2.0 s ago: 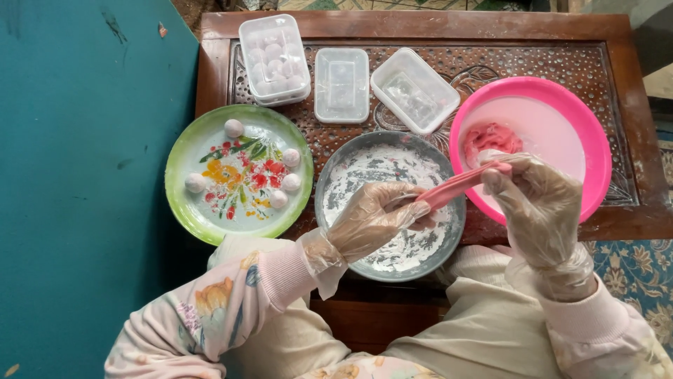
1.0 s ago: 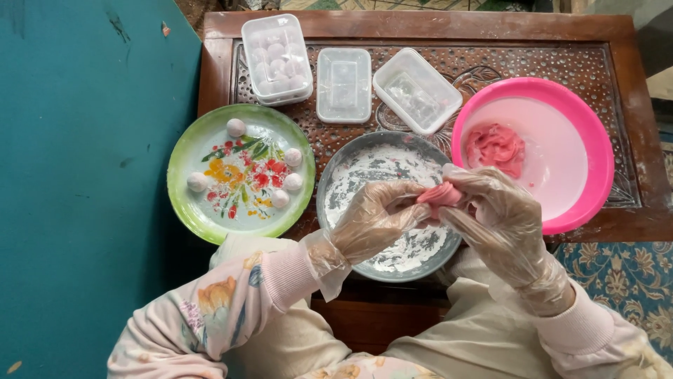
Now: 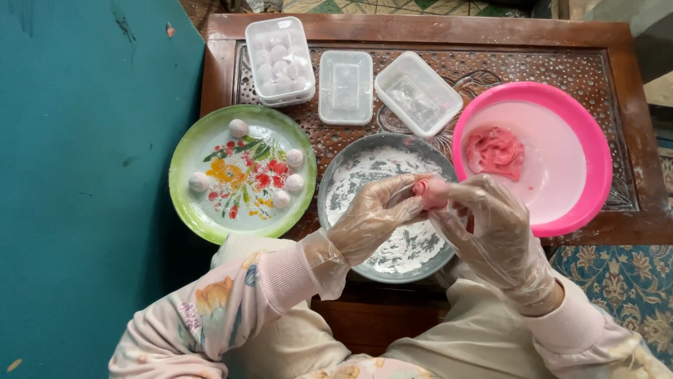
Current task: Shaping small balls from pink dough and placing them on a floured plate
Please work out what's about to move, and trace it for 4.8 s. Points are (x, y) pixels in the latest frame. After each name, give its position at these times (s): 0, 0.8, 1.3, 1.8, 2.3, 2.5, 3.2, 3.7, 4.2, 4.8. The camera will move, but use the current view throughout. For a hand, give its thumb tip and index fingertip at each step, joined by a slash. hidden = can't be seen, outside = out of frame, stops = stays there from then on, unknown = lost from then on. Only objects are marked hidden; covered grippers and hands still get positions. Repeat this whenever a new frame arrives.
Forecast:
small piece of pink dough: (432, 193) (430, 216) (437, 207) (437, 193) (424, 186) (419, 186) (437, 182) (441, 190) (447, 173) (441, 164)
left hand: (422, 203)/(435, 179) (421, 210)/(436, 206) (428, 196)/(433, 194) (432, 187)/(432, 184) (421, 165)/(431, 193) (418, 150)/(412, 190) (435, 162)/(439, 189) (447, 156)/(456, 177) (436, 159)/(461, 165) (434, 158)/(446, 166)
right hand: (431, 214)/(431, 194) (430, 218)/(438, 201) (419, 207)/(434, 178) (420, 196)/(428, 177) (437, 198)/(428, 168) (400, 214)/(407, 159) (451, 184)/(423, 160) (439, 163)/(428, 157) (429, 179)/(429, 165) (454, 150)/(431, 162)

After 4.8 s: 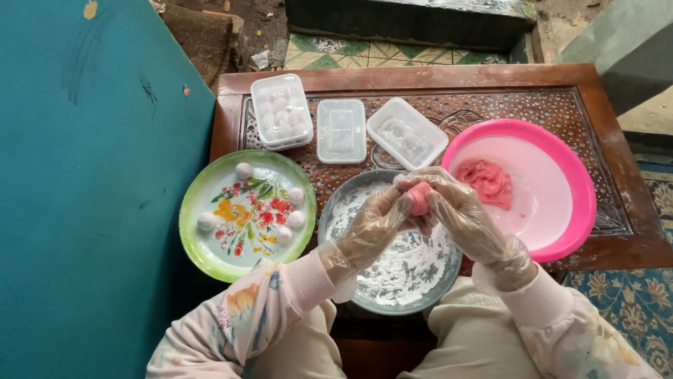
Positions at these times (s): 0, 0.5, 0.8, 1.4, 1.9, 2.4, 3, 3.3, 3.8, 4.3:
small piece of pink dough: (420, 198) (418, 215) (420, 221) (412, 215) (408, 218) (422, 204) (393, 236) (395, 226) (395, 232) (396, 238)
left hand: (414, 193)/(425, 200) (419, 206)/(429, 201) (426, 206)/(427, 214) (421, 221)/(432, 216) (431, 232)/(432, 215) (401, 189)/(431, 187) (379, 190)/(427, 179) (381, 183)/(418, 173) (395, 208)/(435, 202) (373, 177)/(428, 197)
right hand: (428, 186)/(412, 197) (402, 238)/(404, 189) (406, 235)/(398, 200) (401, 228)/(399, 201) (395, 222)/(397, 197) (395, 213)/(420, 181) (359, 310)/(335, 250) (393, 251)/(387, 192) (375, 325)/(340, 246) (389, 268)/(381, 214)

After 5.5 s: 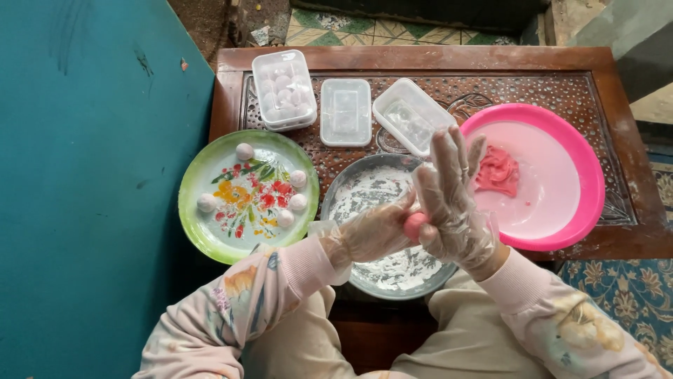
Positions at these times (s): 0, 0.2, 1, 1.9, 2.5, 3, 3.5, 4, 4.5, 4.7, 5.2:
small piece of pink dough: (416, 225) (417, 226) (418, 229) (413, 229) (412, 228) (411, 227) (404, 229) (398, 231) (421, 234) (418, 224) (410, 202)
left hand: (411, 210)/(430, 212) (417, 210)/(441, 212) (411, 192)/(455, 201) (384, 168)/(449, 202) (421, 204)/(448, 202) (386, 161)/(441, 212) (417, 219)/(421, 224) (387, 164)/(438, 175) (414, 193)/(452, 207) (422, 210)/(441, 205) (371, 159)/(425, 163)
right hand: (415, 235)/(412, 167) (376, 281)/(361, 218) (420, 235)/(421, 159) (407, 243)/(399, 188) (367, 302)/(344, 253) (405, 246)/(400, 191) (407, 256)/(391, 179) (381, 272)/(367, 234) (427, 242)/(416, 162) (393, 279)/(375, 206) (408, 188)/(422, 140)

